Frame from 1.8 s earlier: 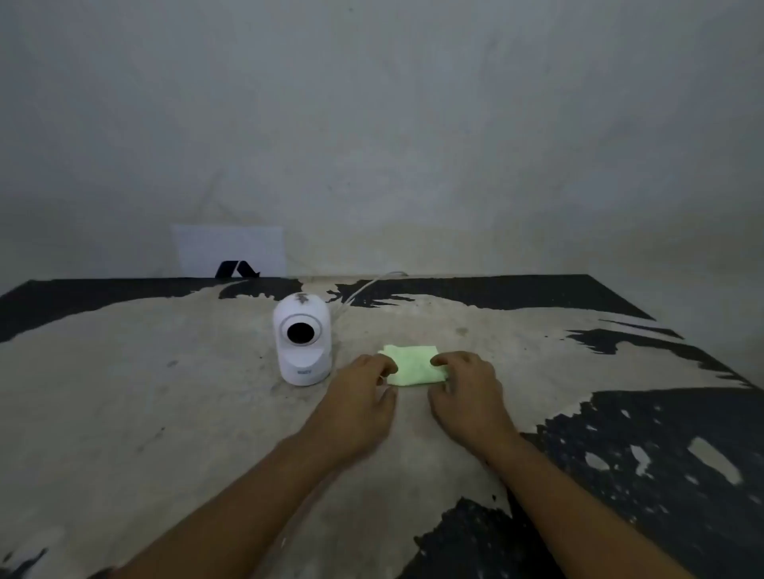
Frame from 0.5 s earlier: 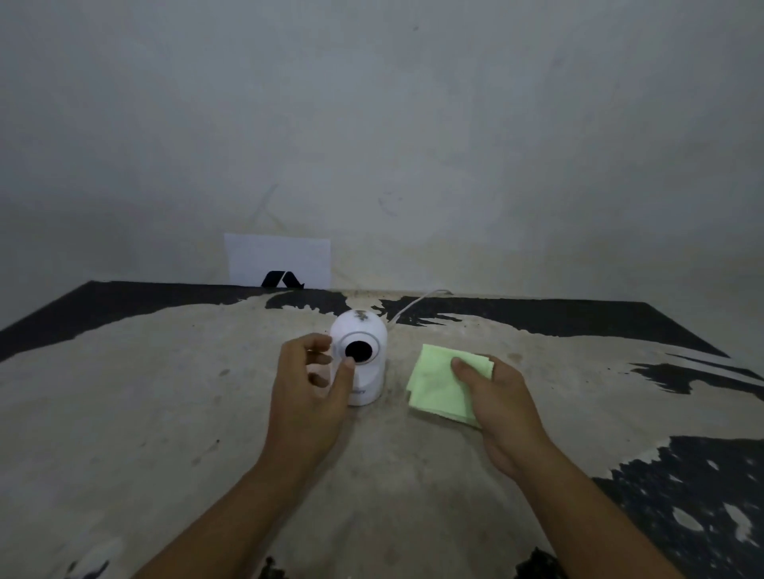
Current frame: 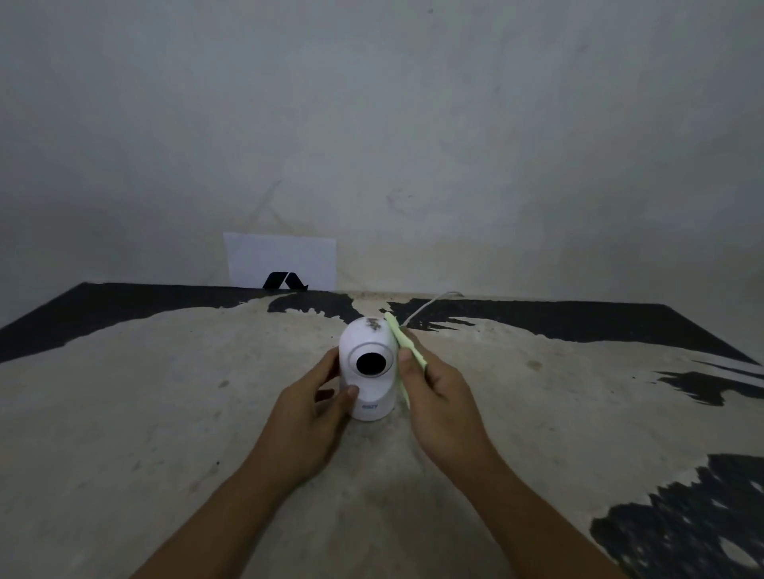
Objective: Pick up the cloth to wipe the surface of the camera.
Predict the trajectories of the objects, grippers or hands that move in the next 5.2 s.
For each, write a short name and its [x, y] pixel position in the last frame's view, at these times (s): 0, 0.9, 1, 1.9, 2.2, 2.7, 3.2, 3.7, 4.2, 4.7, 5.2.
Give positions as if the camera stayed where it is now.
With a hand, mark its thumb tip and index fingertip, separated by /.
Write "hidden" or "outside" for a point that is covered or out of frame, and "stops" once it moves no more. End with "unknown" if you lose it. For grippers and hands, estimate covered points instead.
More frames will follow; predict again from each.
light green cloth: [405, 344] [387, 398] [383, 398] [376, 411] [402, 408] [396, 391] [391, 392] [396, 351] [386, 339] [404, 355] [403, 351]
left hand: [362, 383]/[356, 339] [355, 388]/[349, 344] [355, 391]/[347, 344] [355, 390]/[347, 344] [355, 389]/[343, 341] [356, 389]/[344, 342] [356, 387]/[339, 339] [364, 383]/[360, 340] [363, 382]/[348, 329] stops
right hand: [406, 352]/[400, 324] [377, 415]/[373, 383] [380, 412]/[374, 384] [373, 406]/[368, 383] [407, 392]/[406, 375] [402, 385]/[402, 368] [394, 382]/[399, 362] [401, 372]/[404, 344] [401, 364]/[392, 340] [412, 350]/[402, 325] [416, 346]/[403, 323]

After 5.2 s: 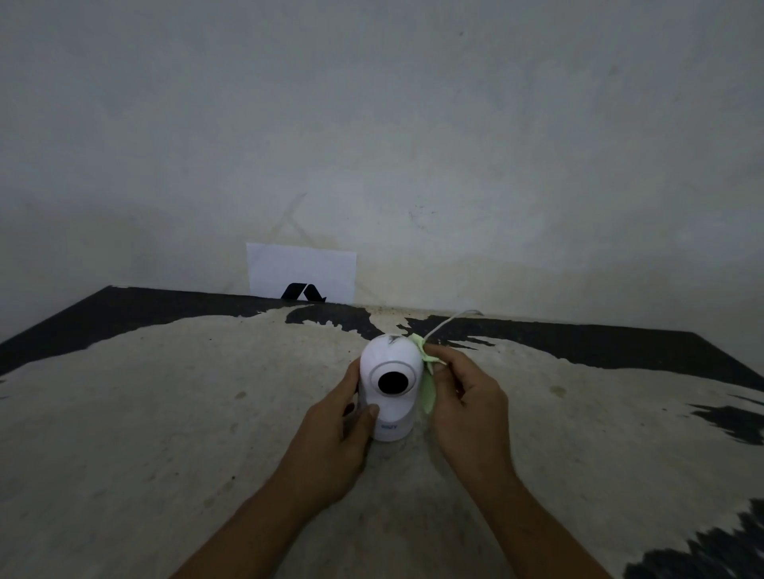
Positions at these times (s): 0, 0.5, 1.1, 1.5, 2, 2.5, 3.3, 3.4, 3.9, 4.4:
light green cloth: [426, 371] [426, 360] [420, 419] [416, 425] [426, 396] [398, 434] [415, 404] [419, 388] [388, 371] [363, 356]
right hand: [439, 367]/[426, 342] [434, 366]/[419, 342] [428, 396]/[414, 376] [426, 403]/[419, 388] [429, 397]/[426, 361] [400, 425]/[418, 420] [421, 391]/[426, 374] [425, 382]/[425, 358] [400, 400]/[395, 370] [372, 396]/[361, 367]

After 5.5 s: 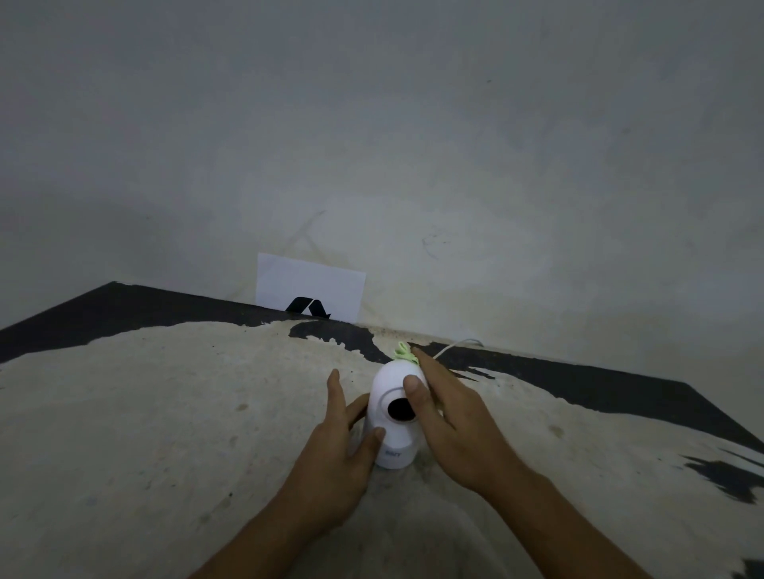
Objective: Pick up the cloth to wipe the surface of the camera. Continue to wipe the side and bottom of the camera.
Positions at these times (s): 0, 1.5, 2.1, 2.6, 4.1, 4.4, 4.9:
light green cloth: [406, 353] [386, 387] [437, 379] [409, 387] [431, 446] [391, 358] [391, 357]
left hand: [392, 422]/[337, 359] [386, 431]/[378, 401] [391, 426]/[332, 362] stops
right hand: [406, 385]/[404, 347] [344, 458]/[363, 429] [392, 465]/[436, 386] [374, 487]/[386, 399] [437, 396]/[419, 379] [385, 383]/[375, 362] [390, 396]/[391, 352]

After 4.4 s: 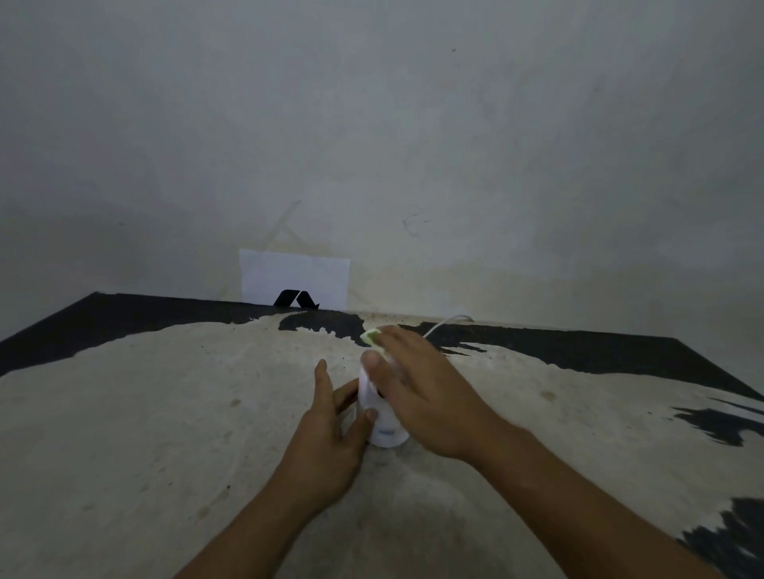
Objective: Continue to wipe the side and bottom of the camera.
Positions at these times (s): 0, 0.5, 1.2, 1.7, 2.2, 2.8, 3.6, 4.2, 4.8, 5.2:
light green cloth: [372, 338] [373, 337] [421, 396] [409, 412] [388, 417] [368, 411] [361, 359] [364, 383] [405, 353] [388, 353]
left hand: [379, 408]/[322, 351] [379, 405]/[320, 349] [382, 410]/[324, 352] [383, 412]/[325, 352] [384, 417]/[336, 355] [374, 420]/[374, 394] [364, 383]/[358, 353] [362, 370]/[359, 349] [398, 345]/[403, 335] [401, 358]/[394, 331]
right hand: [365, 362]/[359, 344] [373, 374]/[374, 332] [398, 425]/[421, 369] [398, 426]/[409, 379] [386, 435]/[403, 386] [425, 428]/[384, 407] [385, 415]/[419, 350] [382, 422]/[422, 350] [382, 423]/[420, 354] [386, 422]/[412, 356]

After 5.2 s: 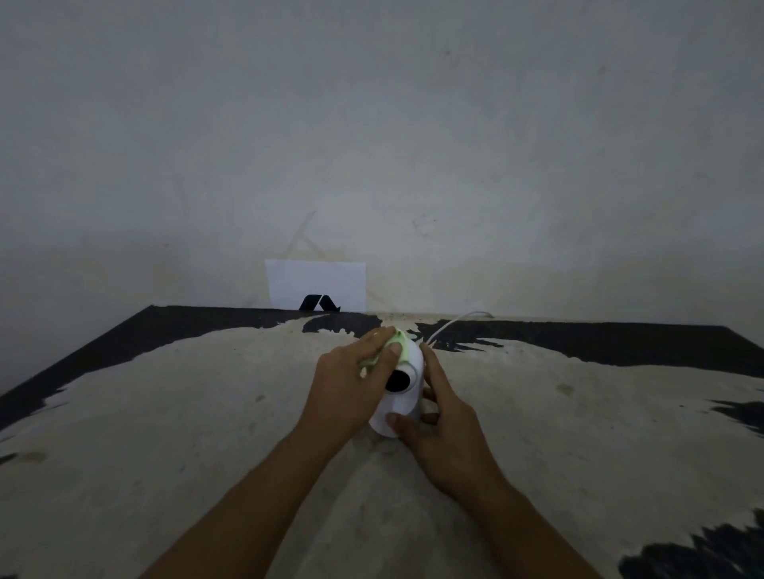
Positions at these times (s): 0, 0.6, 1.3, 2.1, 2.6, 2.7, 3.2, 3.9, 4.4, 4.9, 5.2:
light green cloth: [388, 350] [368, 399] [372, 390] [369, 406] [371, 413] [375, 410] [364, 382] [400, 339] [389, 343] [409, 351] [415, 391]
left hand: [399, 354]/[394, 328] [367, 374]/[363, 427] [372, 391]/[358, 365] [390, 402]/[367, 383] [399, 420]/[369, 386] [399, 414]/[361, 378] [364, 372]/[362, 350] [409, 351]/[407, 312] [395, 362]/[378, 316] [370, 378]/[372, 346] [370, 380]/[372, 349]
right hand: [389, 414]/[412, 352] [388, 415]/[426, 347] [386, 417]/[425, 346] [388, 422]/[422, 348] [413, 422]/[426, 351] [421, 417]/[426, 349] [405, 409]/[424, 347] [403, 399]/[429, 346] [419, 366]/[403, 337] [394, 380]/[406, 334] [376, 404]/[405, 363]

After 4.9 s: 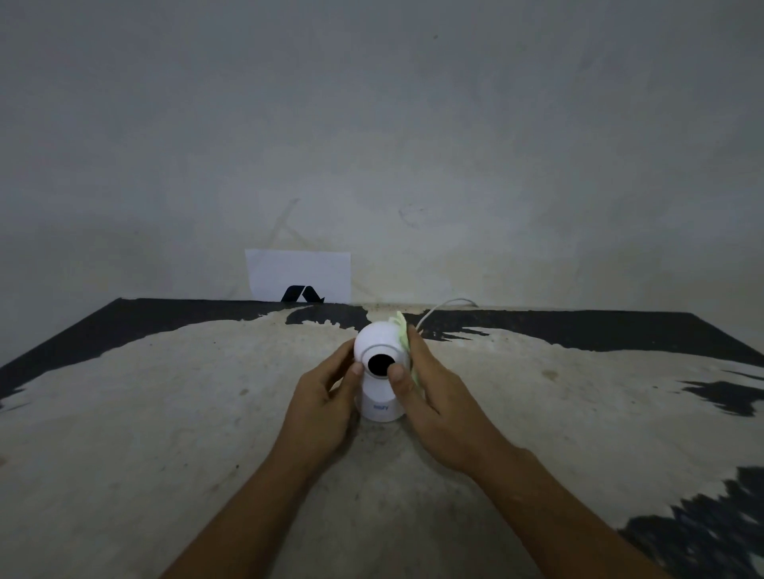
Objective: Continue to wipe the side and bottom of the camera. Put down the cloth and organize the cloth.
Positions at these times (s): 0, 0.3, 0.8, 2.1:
light green cloth: [403, 338] [409, 378] [409, 387] [508, 418]
left hand: [362, 366]/[363, 334] [362, 368]/[362, 337] [363, 368]/[361, 338] [505, 462]/[505, 413]
right hand: [389, 367]/[398, 321] [372, 392]/[397, 350] [394, 388]/[404, 368] [521, 411]/[524, 381]

